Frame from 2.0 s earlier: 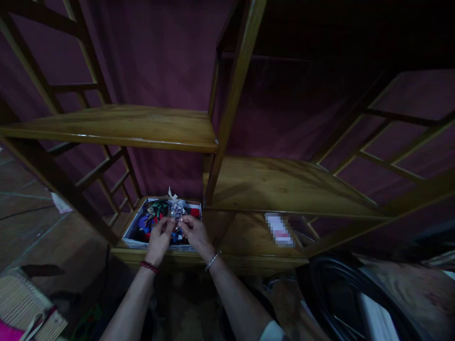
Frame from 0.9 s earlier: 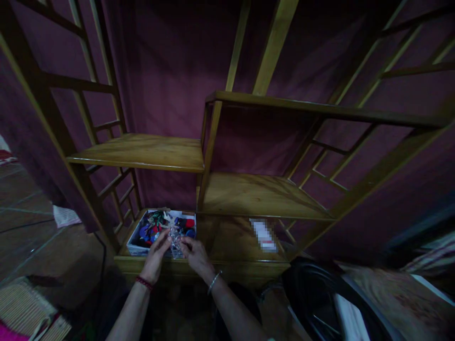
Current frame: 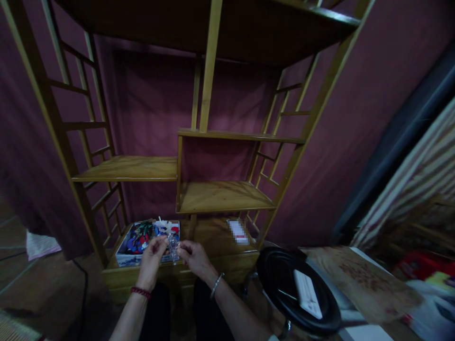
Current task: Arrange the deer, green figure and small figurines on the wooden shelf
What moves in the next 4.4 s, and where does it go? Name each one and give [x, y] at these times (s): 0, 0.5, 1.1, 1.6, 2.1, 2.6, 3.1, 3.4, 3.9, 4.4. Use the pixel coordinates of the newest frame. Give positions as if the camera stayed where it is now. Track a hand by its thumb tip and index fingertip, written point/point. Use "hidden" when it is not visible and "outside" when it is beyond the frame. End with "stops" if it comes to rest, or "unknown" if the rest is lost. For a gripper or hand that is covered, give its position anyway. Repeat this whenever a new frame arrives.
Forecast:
clear crystal deer figurine: [172, 245] [195, 232] [222, 224] [228, 216] [230, 213] [241, 210] [256, 206] [267, 199] [284, 181] [304, 160]
left hand: [169, 240]/[167, 238] [194, 240]/[192, 244] [225, 238]/[219, 243] [234, 235]/[224, 234] [232, 229]/[227, 232] [246, 226]/[240, 229] [268, 223]/[260, 228] [278, 217]/[270, 223] [296, 199]/[285, 204] [317, 178]/[303, 186]
right hand: [180, 250]/[177, 256] [200, 244]/[197, 250] [224, 236]/[220, 239] [230, 230]/[226, 229] [234, 227]/[230, 225] [245, 221]/[240, 222] [261, 218]/[254, 216] [272, 213]/[263, 212] [288, 195]/[280, 197] [307, 176]/[300, 181]

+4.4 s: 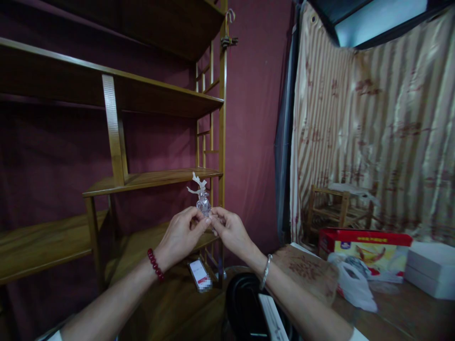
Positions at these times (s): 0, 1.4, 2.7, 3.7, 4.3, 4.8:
clear crystal deer figurine: [203, 202] [210, 159] [201, 151] [198, 156] stops
left hand: [210, 219]/[206, 227] [215, 173]/[211, 178] [201, 161]/[203, 162] [200, 166]/[199, 168] [199, 169]/[202, 169] [196, 170]/[201, 168]
right hand: [208, 216]/[208, 219] [211, 174]/[213, 177] [199, 159]/[202, 162] [197, 164]/[199, 166] stops

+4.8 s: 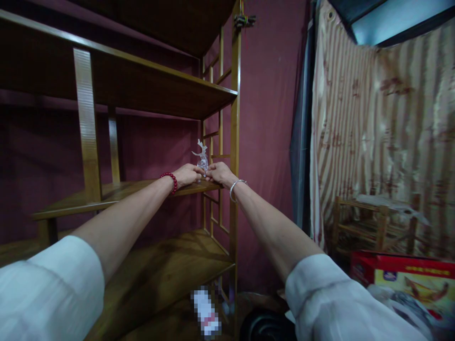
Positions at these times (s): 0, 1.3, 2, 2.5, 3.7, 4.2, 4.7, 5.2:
left hand: [201, 179]/[207, 177] [200, 181]/[205, 178] [201, 181]/[205, 179] [202, 181]/[205, 179] [204, 189]/[211, 188] [186, 236]/[195, 234] [161, 310]/[167, 315] outside
right hand: [205, 174]/[205, 176] [205, 177]/[205, 177] [205, 176]/[205, 178] [205, 175]/[205, 179] [209, 178]/[207, 178] [190, 220]/[184, 222] [166, 287]/[160, 289] outside

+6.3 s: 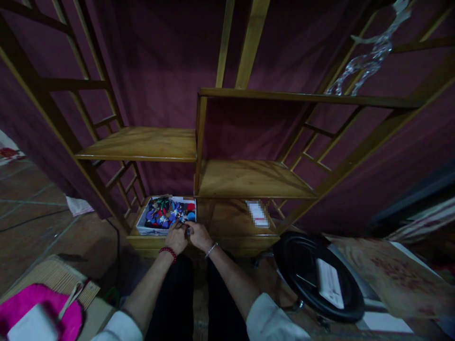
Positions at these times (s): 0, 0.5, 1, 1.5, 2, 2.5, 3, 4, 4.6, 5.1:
green action figure: [162, 204] [162, 204] [162, 204] [162, 204] [162, 204] [162, 204] [165, 205] [171, 207] [172, 211] [173, 216]
left hand: [184, 233]/[189, 229] [182, 228]/[182, 229] [182, 226]/[183, 229] [171, 218]/[172, 218] [166, 212]/[160, 211] [164, 208]/[164, 209] unknown
right hand: [191, 230]/[182, 225] [187, 229]/[182, 227] [184, 225]/[181, 223] [185, 225]/[181, 223] [184, 225]/[180, 223] [184, 226]/[181, 224] [185, 224]/[180, 222] [177, 211]/[178, 205] [178, 215]/[179, 206] [178, 223]/[179, 212]

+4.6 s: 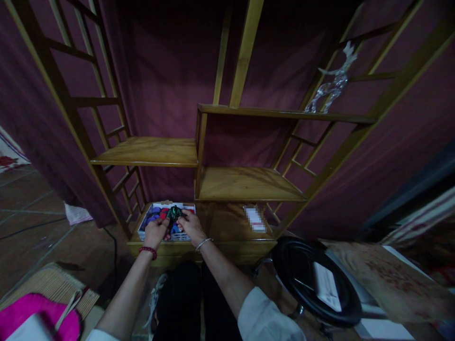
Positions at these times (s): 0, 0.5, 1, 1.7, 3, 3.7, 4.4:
green action figure: [173, 215] [175, 220] [185, 224] [203, 225] [231, 219] [239, 215] [248, 199]
right hand: [179, 218]/[180, 210] [180, 225]/[181, 215] [194, 218]/[189, 221] [209, 232]/[204, 226] [235, 226]/[231, 221] [245, 221]/[239, 219] [255, 208]/[246, 203]

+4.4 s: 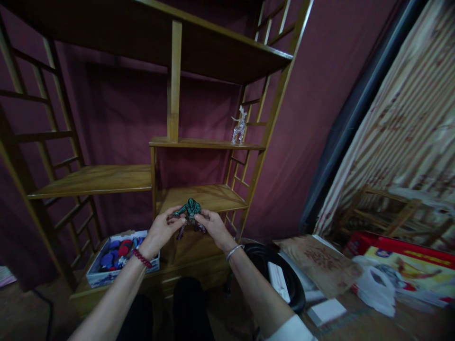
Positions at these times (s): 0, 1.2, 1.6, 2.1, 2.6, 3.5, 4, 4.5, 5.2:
green action figure: [191, 210] [210, 183] [221, 175] [227, 164] [232, 153] [233, 115] [223, 113] [219, 118] [215, 122]
left hand: [188, 219]/[184, 208] [208, 195]/[205, 190] [219, 185]/[215, 180] [226, 174]/[221, 170] [230, 162]/[224, 159] [227, 126]/[223, 122] [217, 123]/[215, 119] [212, 127]/[209, 123] [208, 130]/[206, 128]
right hand: [195, 216]/[191, 214] [213, 187]/[210, 188] [224, 180]/[219, 180] [231, 181]/[229, 173] [235, 170]/[233, 166] [236, 131]/[235, 133] [225, 129]/[225, 130] unknown

